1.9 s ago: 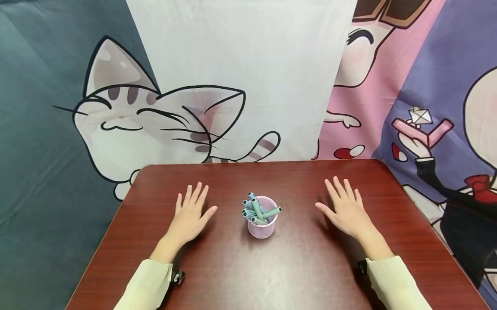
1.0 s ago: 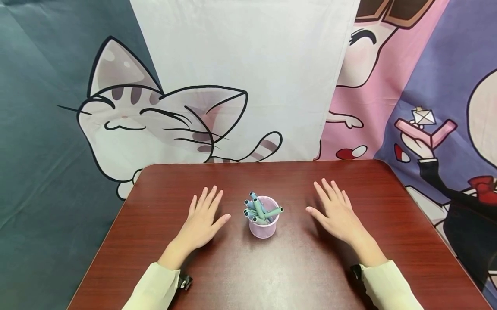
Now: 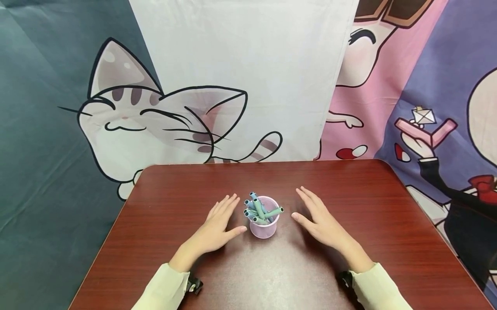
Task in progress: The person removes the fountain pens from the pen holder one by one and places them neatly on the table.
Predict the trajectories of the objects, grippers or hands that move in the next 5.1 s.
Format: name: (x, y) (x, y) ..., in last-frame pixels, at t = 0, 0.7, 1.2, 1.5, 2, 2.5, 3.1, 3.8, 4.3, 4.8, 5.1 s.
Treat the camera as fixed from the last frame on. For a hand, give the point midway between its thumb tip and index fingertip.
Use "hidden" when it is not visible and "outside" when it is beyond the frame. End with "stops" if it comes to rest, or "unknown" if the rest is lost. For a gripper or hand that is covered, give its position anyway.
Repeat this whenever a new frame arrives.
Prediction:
mint green fountain pen: (272, 214) (272, 214) (272, 214) (272, 214) (272, 214) (272, 213) (270, 212) (275, 206) (282, 203) (289, 197) (297, 197)
right hand: (295, 203) (287, 207) (279, 210) (279, 211) (277, 212) (276, 211) (274, 210) (281, 198) (286, 188) (296, 176) (301, 176)

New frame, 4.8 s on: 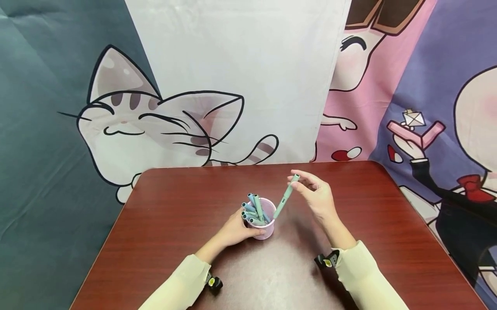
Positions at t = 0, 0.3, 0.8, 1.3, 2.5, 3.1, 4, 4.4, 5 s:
mint green fountain pen: (285, 198) (293, 197) (302, 202) (307, 203) (307, 210) (305, 214) (305, 218) stops
right hand: (292, 177) (297, 178) (301, 180) (304, 182) (304, 189) (300, 193) (301, 199) stops

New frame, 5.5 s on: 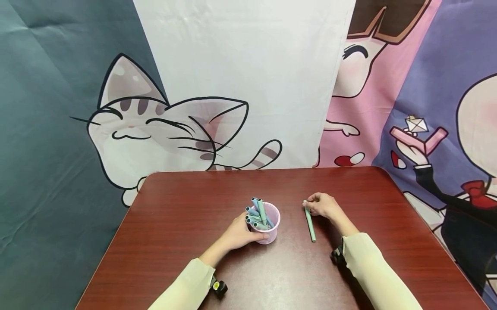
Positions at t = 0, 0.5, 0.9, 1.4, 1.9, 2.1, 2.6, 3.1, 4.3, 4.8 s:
right hand: (306, 204) (305, 200) (294, 199) (285, 200) (273, 202) (270, 203) (263, 205) (261, 206) (261, 208) (268, 206)

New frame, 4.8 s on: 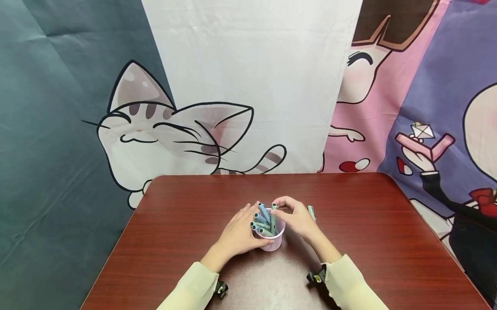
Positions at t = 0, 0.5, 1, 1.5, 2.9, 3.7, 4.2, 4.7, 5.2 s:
mint green fountain pen: (273, 219) (274, 217) (277, 215) (278, 216) (292, 213) (308, 220) (321, 226) (326, 229) (327, 229)
right hand: (272, 209) (275, 204) (278, 198) (278, 201) (295, 193) (308, 199) (320, 203) (324, 206) (323, 206)

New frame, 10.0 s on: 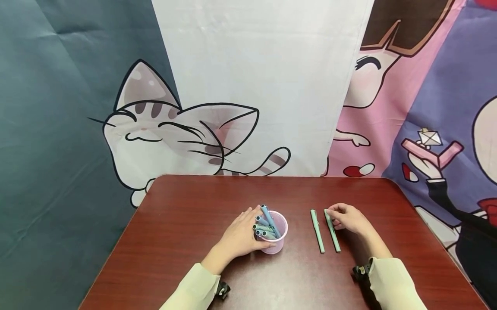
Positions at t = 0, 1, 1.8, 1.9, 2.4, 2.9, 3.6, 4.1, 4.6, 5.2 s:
blue fountain pen: (271, 221) (271, 221) (271, 221) (271, 221) (271, 221) (271, 221) (272, 223) (271, 223) (273, 219) (276, 211)
right hand: (328, 214) (308, 211) (286, 210) (284, 210) (276, 209) (270, 211) (265, 212) (266, 213) (266, 208) (273, 197)

